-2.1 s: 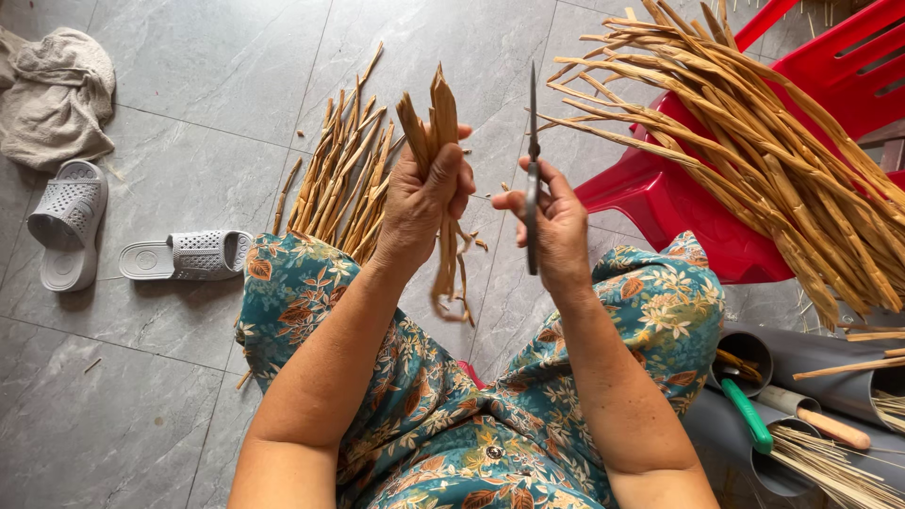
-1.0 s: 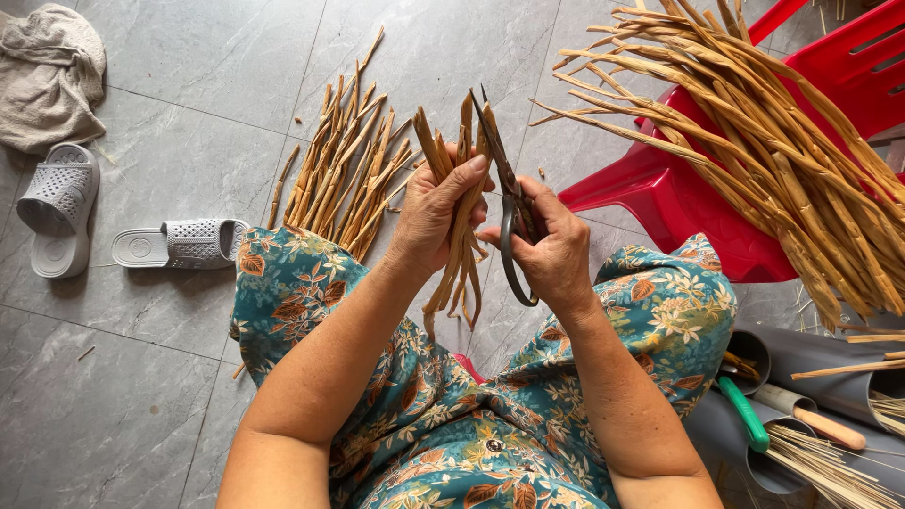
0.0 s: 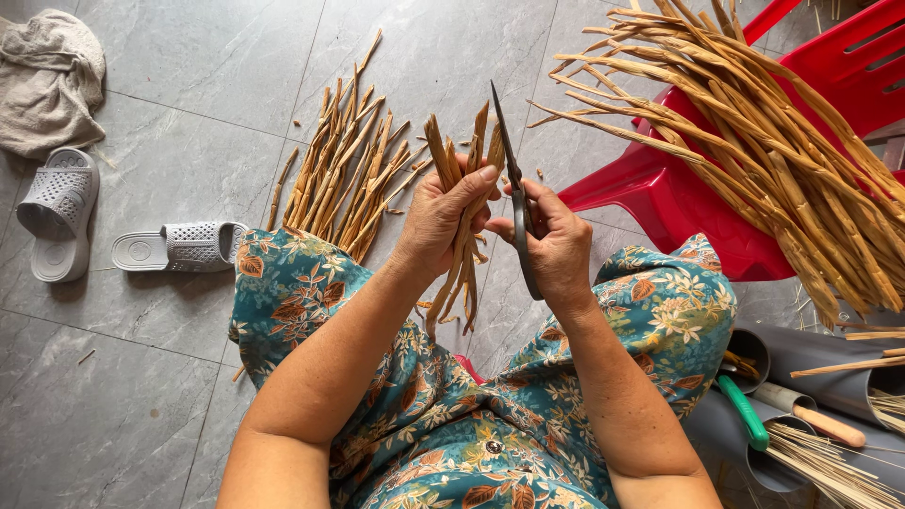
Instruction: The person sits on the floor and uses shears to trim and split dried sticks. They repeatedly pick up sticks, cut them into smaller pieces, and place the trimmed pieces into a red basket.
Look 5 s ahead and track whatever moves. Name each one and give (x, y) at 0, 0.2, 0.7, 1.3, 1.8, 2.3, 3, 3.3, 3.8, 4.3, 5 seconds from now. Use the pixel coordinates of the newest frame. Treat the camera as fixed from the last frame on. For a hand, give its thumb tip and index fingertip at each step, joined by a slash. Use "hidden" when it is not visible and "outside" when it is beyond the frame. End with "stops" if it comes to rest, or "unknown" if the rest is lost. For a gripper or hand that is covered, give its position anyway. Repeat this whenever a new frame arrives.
large metal shears: (516, 189) (533, 184) (509, 197) (520, 191) (518, 191) (519, 191) (512, 195) (511, 196) (541, 185) (573, 159) (573, 155)
bundle of dried stalks: (464, 205) (460, 208) (457, 207) (464, 213) (461, 214) (454, 211) (454, 199) (456, 200) (481, 208) (495, 218) (478, 224)
left hand: (484, 171)/(486, 174) (470, 159)/(495, 157) (473, 165)/(491, 157) (462, 156)/(492, 164) (476, 169)/(494, 175) (471, 170)/(479, 170) (482, 175)/(484, 169) (481, 174)/(482, 170) (497, 183)/(491, 179) (501, 189)/(523, 192) (517, 211)/(524, 196)
right hand: (488, 221)/(509, 183) (496, 221)/(523, 172) (473, 229)/(511, 184) (495, 222)/(504, 181) (492, 233)/(503, 182) (489, 226)/(503, 182) (475, 228)/(504, 184) (477, 225)/(497, 195) (498, 210)/(530, 170) (533, 185)/(554, 153) (536, 188)/(550, 148)

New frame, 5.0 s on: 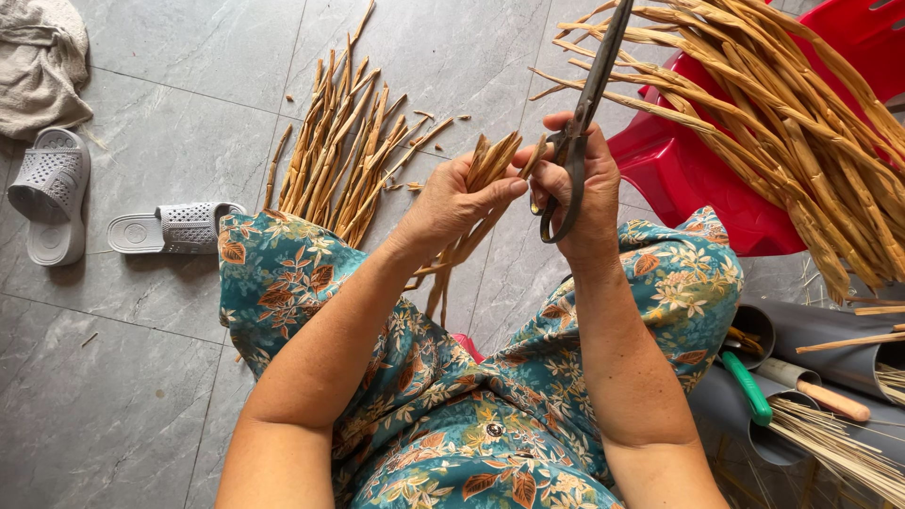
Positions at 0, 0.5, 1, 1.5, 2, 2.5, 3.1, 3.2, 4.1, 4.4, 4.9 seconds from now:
large metal shears: (577, 127) (515, 171) (507, 171) (533, 159) (483, 171) (596, 158) (560, 162) (636, 132) (595, 151) (572, 160) (555, 177)
bundle of dried stalks: (478, 201) (452, 188) (454, 188) (456, 183) (457, 163) (596, 130) (426, 185) (385, 198) (422, 153) (423, 156) (379, 151)
left hand: (518, 186)/(525, 172) (475, 145)/(480, 136) (479, 146)/(485, 141) (481, 145)/(488, 137) (448, 102)/(467, 102) (513, 191)/(542, 231) (338, 61)/(369, 59) (338, 71)/(376, 83) (443, 165)/(443, 177) (447, 167)/(448, 187) (411, 124)/(432, 139)
right hand: (538, 163)/(552, 120) (481, 212)/(517, 154) (471, 208)/(511, 160) (498, 176)/(514, 157) (453, 206)/(465, 171) (578, 137)/(595, 107) (533, 175)/(550, 149) (597, 146)/(623, 125) (575, 169)/(571, 157) (559, 172)/(554, 156) (546, 186)/(530, 182)

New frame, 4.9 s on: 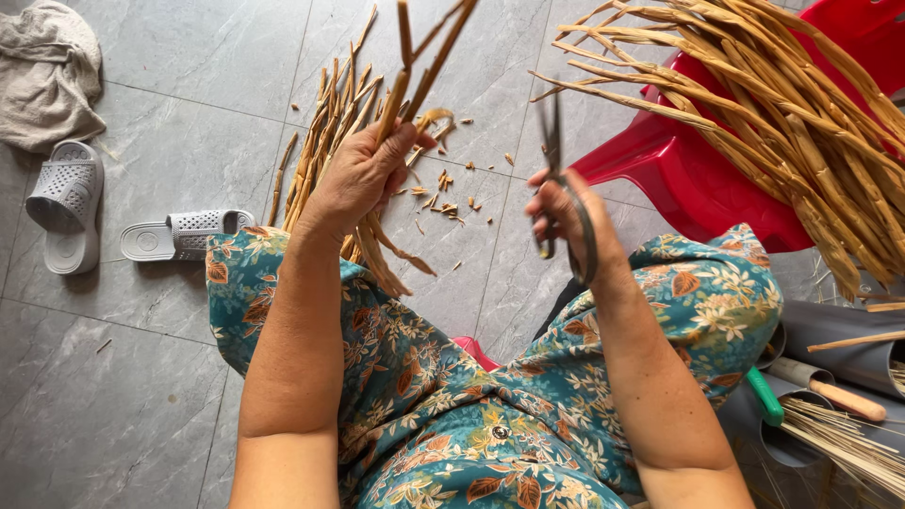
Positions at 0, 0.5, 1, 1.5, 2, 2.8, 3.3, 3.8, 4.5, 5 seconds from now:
large metal shears: (557, 178) (488, 189) (542, 158) (553, 157) (474, 185) (486, 140) (752, 170) (812, 224) (842, 199) (751, 138)
bundle of dried stalks: (382, 156) (387, 156) (352, 155) (342, 153) (423, 170) (433, 102) (386, 41) outside hidden hidden
left hand: (413, 129)/(434, 144) (412, 145)/(449, 141) (365, 132)/(405, 125) (344, 116)/(393, 112) (408, 95)/(439, 104) (507, 242)/(515, 234) (400, 22)/(412, 33) outside (728, 48)/(700, 76) (350, 182)/(336, 196)
right hand: (548, 187)/(533, 184) (509, 184)/(469, 192) (538, 158)/(518, 154) (550, 156)/(528, 163) (435, 232)/(457, 180) (464, 177)/(488, 134) (714, 169)/(724, 143) (768, 229)/(762, 193) (809, 204)/(796, 168) (717, 153)/(709, 125)

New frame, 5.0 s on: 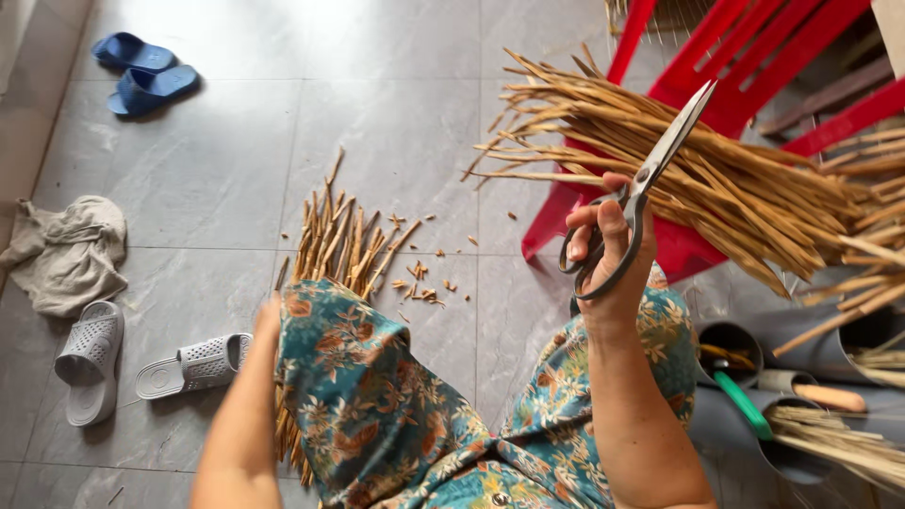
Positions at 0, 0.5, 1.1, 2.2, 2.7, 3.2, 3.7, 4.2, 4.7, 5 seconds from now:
large metal shears: (639, 184) (555, 179) (528, 186) (449, 217) (456, 291) (460, 310) (525, 206) (527, 219) (523, 221) (524, 228)
small bunch of dried stalks: hidden hidden hidden (369, 168) (386, 220) (359, 262) (392, 224) (407, 251) (401, 252) (401, 259)
left hand: (340, 290)/(329, 305) (374, 348)/(366, 360) (356, 348)/(349, 356) (387, 188)/(385, 168) (343, 156)/(357, 157) unknown
right hand: (614, 201)/(608, 181) (534, 192)/(535, 178) (508, 193)/(510, 180) (424, 255)/(437, 220) (441, 306)/(443, 282) (454, 330)/(460, 311) (508, 237)/(517, 206) (519, 247)/(516, 222) (508, 250)/(511, 232) (510, 261)/(513, 234)

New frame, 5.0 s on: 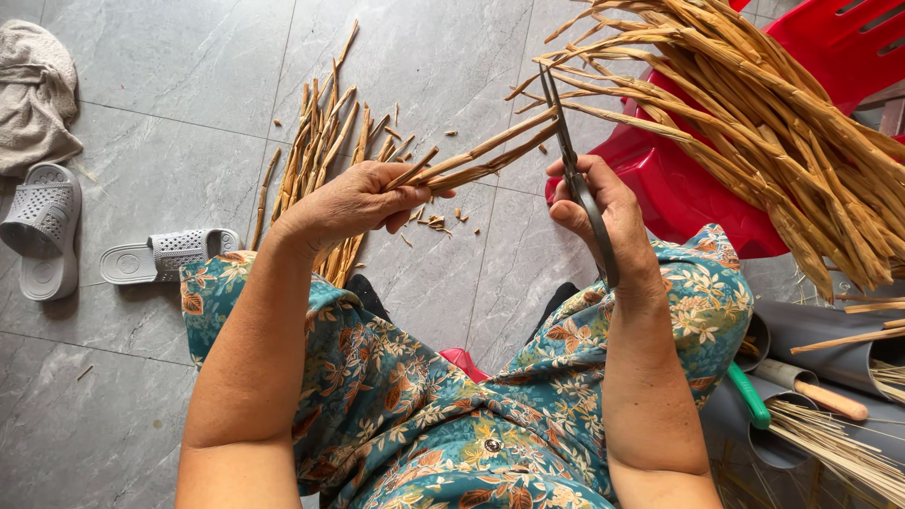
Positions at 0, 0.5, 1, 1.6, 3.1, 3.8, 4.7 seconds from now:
large metal shears: (573, 173) (578, 176) (503, 200) (493, 174) (485, 255) (514, 187) (492, 183)
small bunch of dried stalks: (421, 181) (420, 172) (443, 180) (417, 145) (327, 172) (431, 177) (454, 195)
left hand: (430, 194)/(445, 199) (429, 181)/(448, 186) (457, 189)/(465, 197) (431, 80)/(464, 94) (227, 55)/(239, 38) (436, 120)/(435, 111) (465, 149)/(472, 147)
right hand: (552, 211)/(555, 176) (546, 215)/(550, 179) (479, 244)/(494, 207) (453, 225)/(482, 163) (492, 274)/(498, 253) (493, 221)/(508, 178) (461, 219)/(493, 172)

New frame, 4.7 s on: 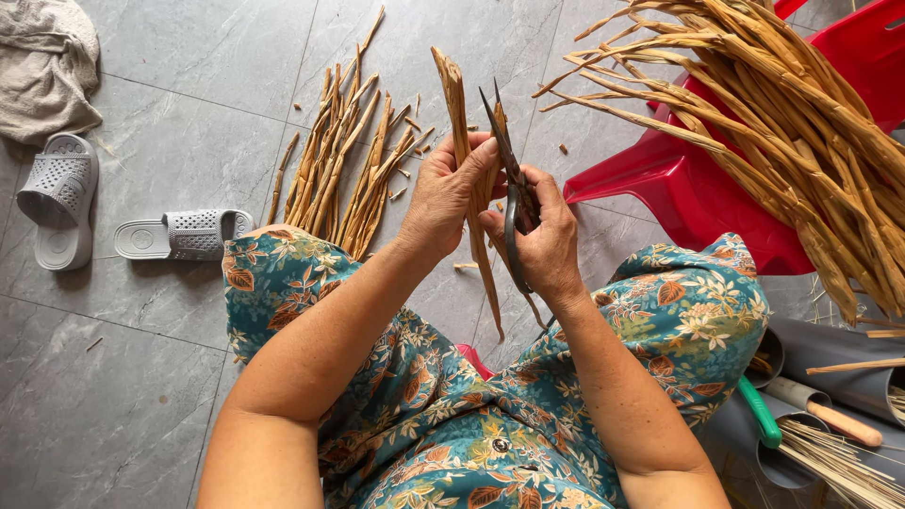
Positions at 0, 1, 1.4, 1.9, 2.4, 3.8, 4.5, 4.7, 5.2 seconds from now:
large metal shears: (512, 181) (558, 141) (572, 138) (523, 186) (515, 186) (595, 143) (561, 153) (547, 151) (510, 183)
small bunch of dried stalks: (472, 191) (514, 220) (489, 217) (476, 202) (475, 201) (513, 224) (497, 219) (487, 218) (478, 207)
left hand: (487, 145)/(494, 143) (535, 215)/(536, 188) (522, 191)/(520, 175) (496, 161)/(492, 140) (494, 163)/(492, 142) (513, 194)/(530, 203) (507, 174)/(505, 160) (502, 163)/(503, 161) (481, 147)/(486, 148)
right hand: (479, 215)/(514, 170) (525, 170)/(556, 135) (534, 175)/(556, 142) (491, 217)/(525, 172) (482, 214)/(507, 185) (556, 161)/(574, 138) (525, 180)/(539, 151) (511, 187)/(532, 154) (475, 219)/(511, 171)

